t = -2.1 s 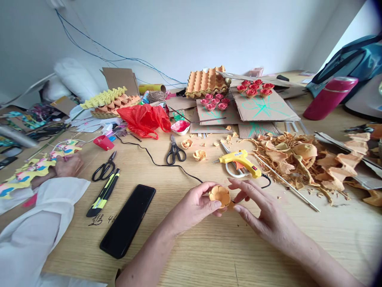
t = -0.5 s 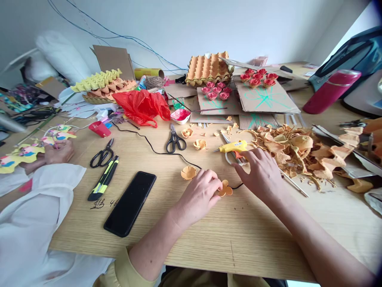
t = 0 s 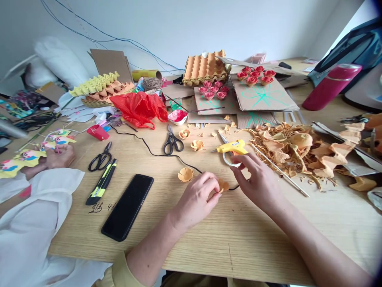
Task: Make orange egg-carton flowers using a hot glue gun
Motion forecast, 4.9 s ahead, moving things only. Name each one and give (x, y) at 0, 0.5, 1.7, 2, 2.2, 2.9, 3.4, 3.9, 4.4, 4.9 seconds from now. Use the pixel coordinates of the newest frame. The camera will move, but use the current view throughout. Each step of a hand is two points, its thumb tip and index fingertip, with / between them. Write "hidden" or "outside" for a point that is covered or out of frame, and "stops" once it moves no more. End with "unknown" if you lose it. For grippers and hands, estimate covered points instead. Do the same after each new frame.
orange four-petal egg-carton piece: (223, 187) (219, 176) (217, 175) (217, 180) (217, 182) (214, 178) (215, 178) (217, 181) (213, 206) (214, 207)
left hand: (217, 193)/(218, 195) (215, 186)/(218, 187) (214, 178)/(208, 174) (211, 176)/(212, 171) (216, 181)/(214, 174) (214, 176)/(207, 173) (216, 177)/(208, 175) (214, 185)/(213, 182) (211, 207)/(213, 207) (210, 209)/(215, 208)
right hand: (234, 166)/(231, 163) (225, 181)/(223, 176) (227, 179)/(223, 175) (228, 182)/(222, 180) (228, 182)/(220, 181) (226, 184)/(220, 180) (226, 183)/(220, 180) (223, 184)/(217, 184) (218, 205)/(213, 208) (219, 207)/(215, 210)

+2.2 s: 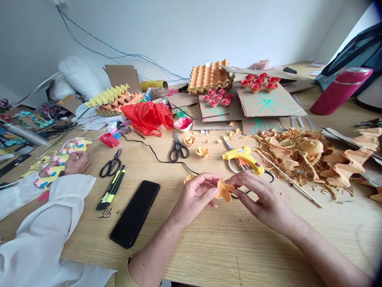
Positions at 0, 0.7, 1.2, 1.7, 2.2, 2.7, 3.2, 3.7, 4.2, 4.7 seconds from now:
orange four-petal egg-carton piece: (224, 191) (221, 186) (221, 186) (223, 189) (220, 214) (221, 216) stops
left hand: (222, 189)/(220, 182) (220, 184)/(213, 180) (222, 185)/(214, 182) (220, 193)/(219, 189) (218, 215)/(219, 216) (217, 218)/(222, 217) (217, 217)/(222, 216) (217, 217)/(220, 220) (216, 218)/(219, 222) (219, 222)/(220, 221)
right hand: (235, 191)/(226, 189) (232, 192)/(226, 188) (232, 191)/(226, 188) (229, 192)/(224, 192) (225, 213)/(220, 217) (226, 215)/(222, 219) (224, 217)/(218, 219) (225, 216)/(220, 219) stops

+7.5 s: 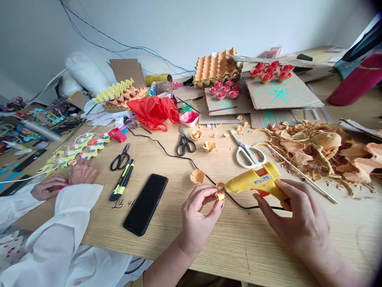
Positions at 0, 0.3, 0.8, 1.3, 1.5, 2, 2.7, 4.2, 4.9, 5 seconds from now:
orange four-petal egg-carton piece: (220, 192) (220, 193) (220, 192) (220, 194) (220, 193) (220, 193) (220, 194) (228, 206) (230, 209) (230, 209)
yellow hot glue gun: (258, 179) (260, 181) (262, 182) (260, 183) (260, 182) (261, 182) (261, 182) (256, 149) stops
left hand: (219, 199)/(220, 194) (219, 200)/(220, 194) (218, 199)/(220, 194) (220, 201)/(218, 195) (220, 201)/(220, 194) (219, 200)/(220, 194) (219, 200)/(220, 195) (225, 213)/(225, 213) (226, 214)/(228, 217) (226, 214)/(228, 217)
right hand: (260, 196)/(273, 179) (261, 196)/(275, 180) (262, 194)/(277, 184) (261, 196)/(276, 186) (261, 196)/(277, 185) (262, 195)/(277, 185) (264, 195)/(277, 184) (250, 197)/(247, 200) (236, 210)/(234, 218) (237, 210)/(236, 217)

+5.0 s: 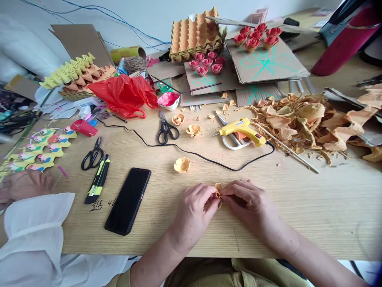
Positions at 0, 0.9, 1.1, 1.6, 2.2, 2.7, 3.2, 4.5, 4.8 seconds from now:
right hand: (224, 194)/(224, 201) (233, 190)/(223, 192) (226, 192)/(220, 196) (261, 176)/(258, 182) (271, 166)/(263, 166) (267, 167)/(263, 171) (235, 188)/(227, 184) (255, 178)/(249, 182) (230, 192)/(227, 193)

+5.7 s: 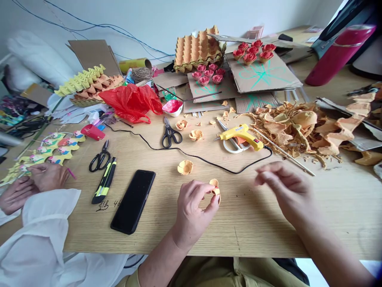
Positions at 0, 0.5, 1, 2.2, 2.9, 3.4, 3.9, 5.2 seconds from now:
orange four-petal egg-carton piece: (215, 189) (225, 194) (225, 195) (229, 197) (231, 197) (232, 198) (232, 198) (236, 213)
left hand: (213, 193)/(216, 193) (224, 198)/(225, 194) (221, 200)/(225, 197) (199, 182)/(197, 184) (198, 180)/(196, 198) (199, 179)/(204, 200) (214, 189)/(208, 195) (234, 215)/(236, 208)
right hand: (261, 174)/(258, 173) (227, 197)/(224, 196) (227, 200)/(226, 197) (229, 197)/(228, 196) (234, 197)/(229, 194) (234, 198)/(229, 195) (233, 198)/(229, 197) (235, 202)/(230, 215)

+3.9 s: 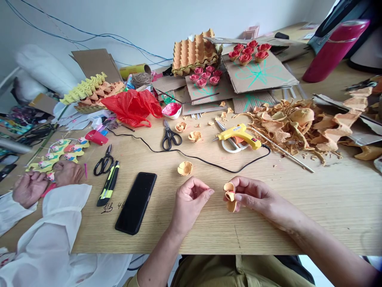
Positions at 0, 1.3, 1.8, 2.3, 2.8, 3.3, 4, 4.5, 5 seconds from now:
orange four-petal egg-carton piece: (230, 196) (234, 211) (217, 191) (213, 191) (214, 192) (224, 195) stops
left hand: (213, 189)/(207, 195) (232, 213)/(234, 206) (216, 195)/(219, 192) (211, 193)/(213, 193) (213, 194)/(214, 183) (297, 152)/(290, 149) (324, 163)/(305, 158) (287, 158)/(282, 154) (303, 161)/(284, 163)
right hand: (231, 196)/(227, 195) (233, 201)/(229, 213) (230, 191)/(227, 186) (245, 150)/(247, 141) (252, 129)/(254, 123) (344, 109)/(303, 127) (336, 127)/(314, 142) (350, 130)/(329, 144) (366, 134)/(359, 138)

